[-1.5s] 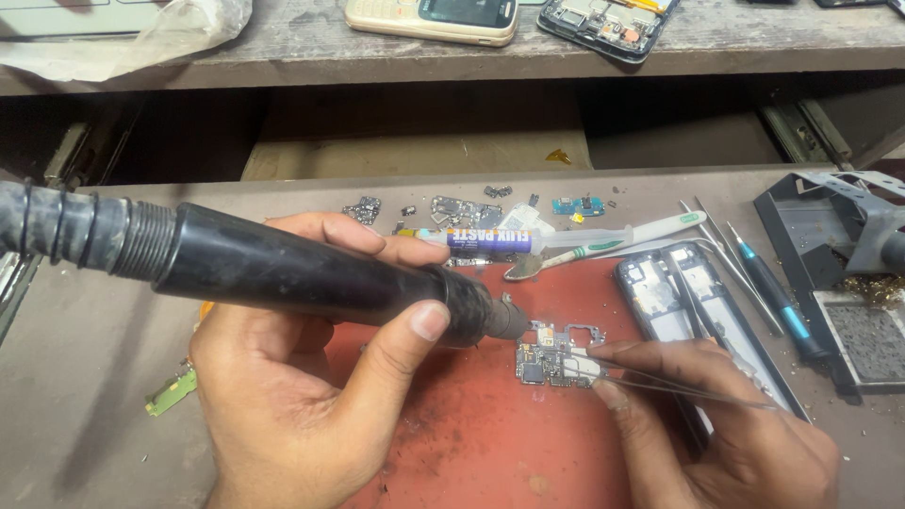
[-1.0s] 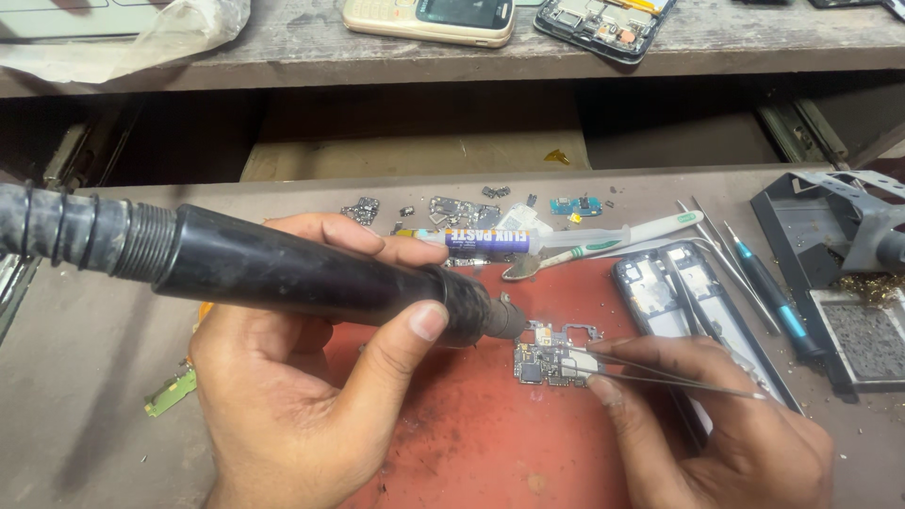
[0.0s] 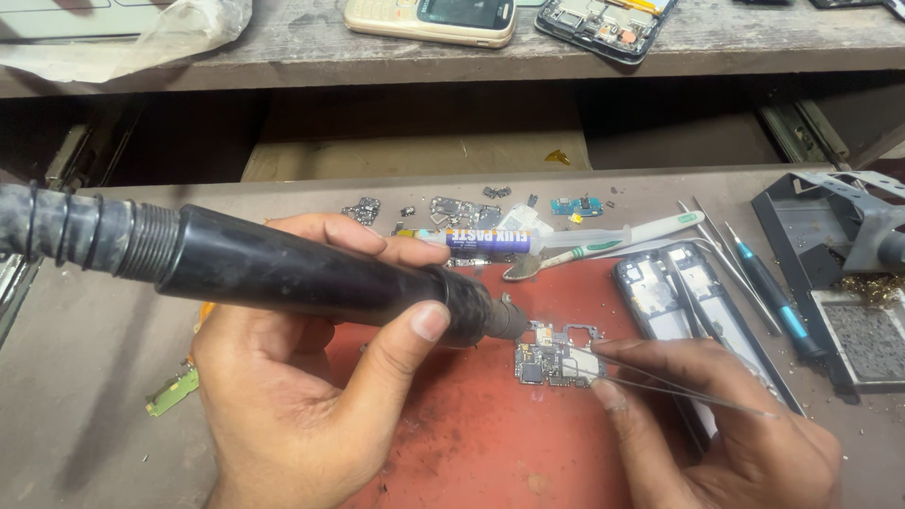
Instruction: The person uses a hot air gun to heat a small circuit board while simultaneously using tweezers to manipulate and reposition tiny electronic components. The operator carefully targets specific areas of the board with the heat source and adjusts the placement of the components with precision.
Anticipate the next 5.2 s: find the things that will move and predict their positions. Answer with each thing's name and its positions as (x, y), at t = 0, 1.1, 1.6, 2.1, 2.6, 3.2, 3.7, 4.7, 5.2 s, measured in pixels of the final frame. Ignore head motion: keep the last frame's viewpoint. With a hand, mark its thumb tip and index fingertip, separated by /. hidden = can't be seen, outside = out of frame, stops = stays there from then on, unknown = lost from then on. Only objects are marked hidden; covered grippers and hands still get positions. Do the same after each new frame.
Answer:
black hot air gun: (325, 280) (312, 278) (292, 278) (297, 277) (298, 277) (299, 278) (302, 279) (307, 277) (318, 282)
metal tweezers: (670, 386) (668, 390) (671, 386) (667, 446) (688, 394) (676, 392) (693, 399) (771, 339) (739, 361)
left hand: (429, 305)/(370, 233) (417, 298)/(362, 229) (403, 289)/(332, 222) (403, 287)/(338, 227) (408, 290)/(343, 228) (408, 289)/(343, 230) (410, 291)/(347, 232) (413, 293)/(353, 230) (424, 294)/(367, 233)
right hand: (609, 377)/(626, 349) (617, 382)/(626, 350) (615, 375)/(627, 357) (616, 428)/(623, 407) (630, 392)/(644, 370) (619, 388)/(633, 365) (636, 383)/(647, 364) (818, 340)/(766, 325) (686, 361)/(696, 341)

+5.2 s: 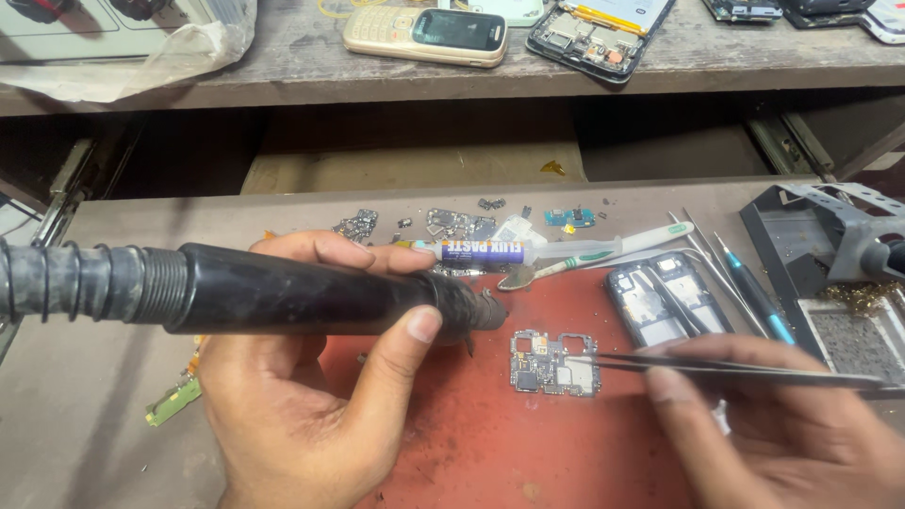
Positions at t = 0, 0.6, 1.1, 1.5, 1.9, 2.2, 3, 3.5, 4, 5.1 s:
black hot air gun: (318, 297) (317, 298) (319, 300) (319, 299) (320, 299) (317, 304) (321, 313) (325, 314) stops
metal tweezers: (724, 369) (692, 402) (662, 464) (664, 483) (655, 473) (626, 466) (657, 386) (683, 335) (665, 337) (610, 423)
left hand: (420, 307)/(365, 250) (416, 314)/(362, 261) (424, 307)/(369, 249) (418, 319)/(364, 262) (422, 317)/(367, 259) (422, 320)/(366, 257) (434, 329)/(366, 262) stops
right hand: (674, 370)/(684, 350) (640, 395)/(657, 367) (601, 440)/(611, 429) (615, 461)/(628, 445) (611, 449)/(632, 433) (609, 481)/(623, 461) (617, 367)/(620, 336) (638, 341)/(650, 311) (622, 351)/(630, 318) (645, 468)/(614, 422)

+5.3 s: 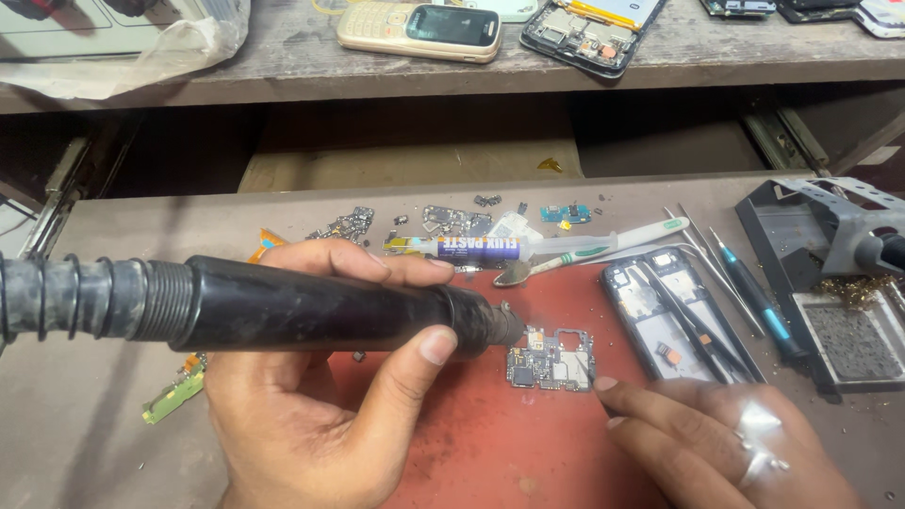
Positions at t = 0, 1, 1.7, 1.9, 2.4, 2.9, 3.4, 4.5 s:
metal tweezers: (615, 420) (679, 379) (683, 372) (685, 369) (681, 362) (694, 365) (723, 378) (682, 338)
right hand: (667, 468)/(637, 420) (636, 387)/(639, 360) (639, 380)/(644, 351) (642, 377)/(649, 347) (637, 377)/(645, 341) (649, 378)/(655, 345) (670, 381)/(679, 357) (658, 368)/(649, 333)

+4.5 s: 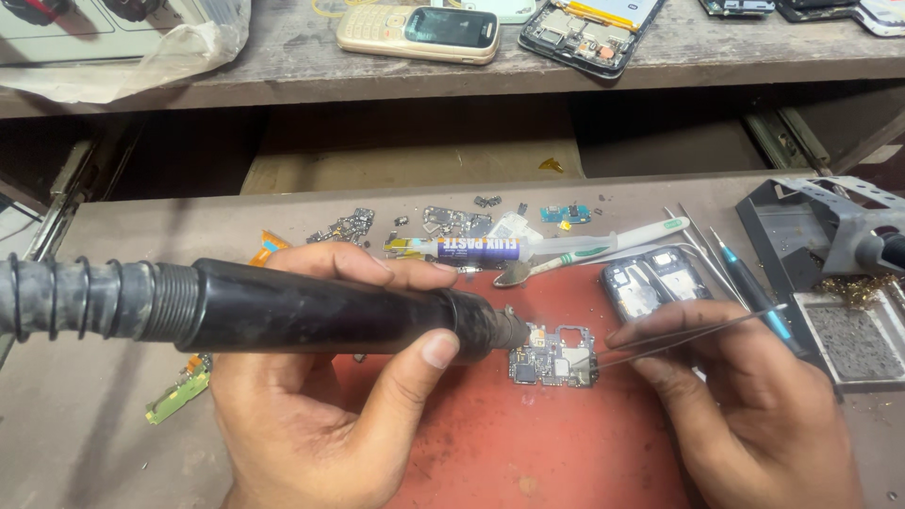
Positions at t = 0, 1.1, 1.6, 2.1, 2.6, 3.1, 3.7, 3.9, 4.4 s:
metal tweezers: (679, 336) (668, 349) (699, 358) (694, 376) (692, 374) (821, 305) (816, 305) (752, 335) (660, 352)
right hand: (655, 366)/(645, 332) (652, 373)/(642, 341) (657, 382)/(659, 342) (649, 379)/(656, 343) (652, 379)/(659, 346) (830, 321)/(818, 301) (828, 321)/(809, 296) (707, 358)/(711, 328) (617, 372)/(621, 335)

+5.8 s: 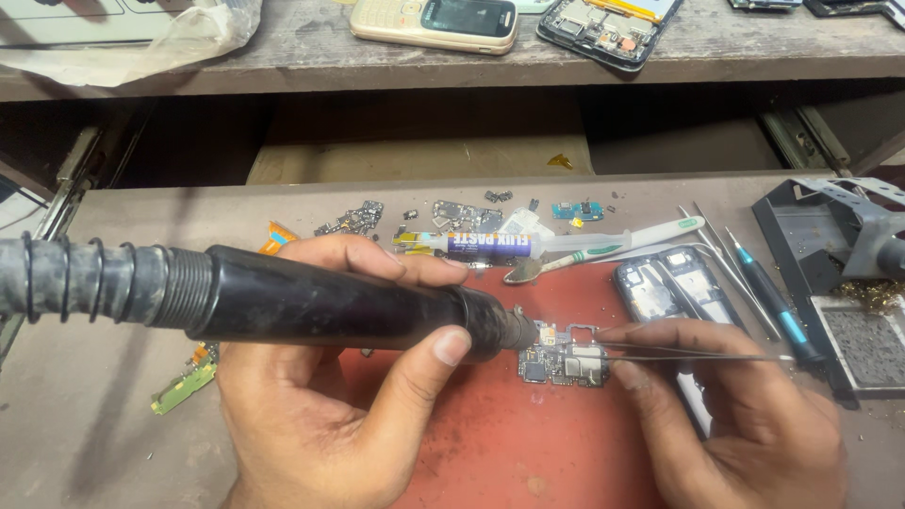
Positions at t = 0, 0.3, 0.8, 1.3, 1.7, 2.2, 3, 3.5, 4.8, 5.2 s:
metal tweezers: (680, 353) (688, 359) (675, 368) stops
right hand: (630, 367)/(639, 330) (633, 364)/(646, 337) (622, 371)/(629, 350) stops

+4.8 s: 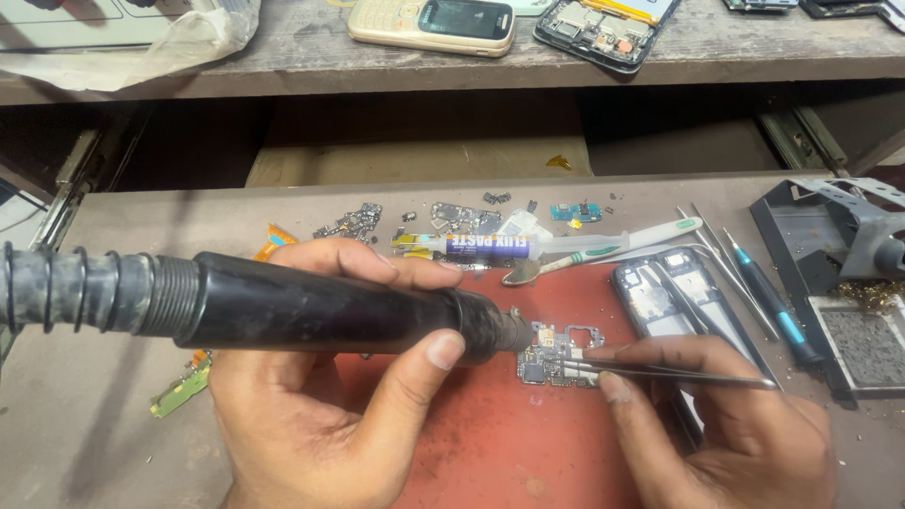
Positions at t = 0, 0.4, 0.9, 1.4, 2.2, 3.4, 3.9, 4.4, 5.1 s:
metal tweezers: (667, 373) (667, 373) (658, 372) (652, 372) (657, 375) (655, 371) (645, 373) (655, 373) (656, 376)

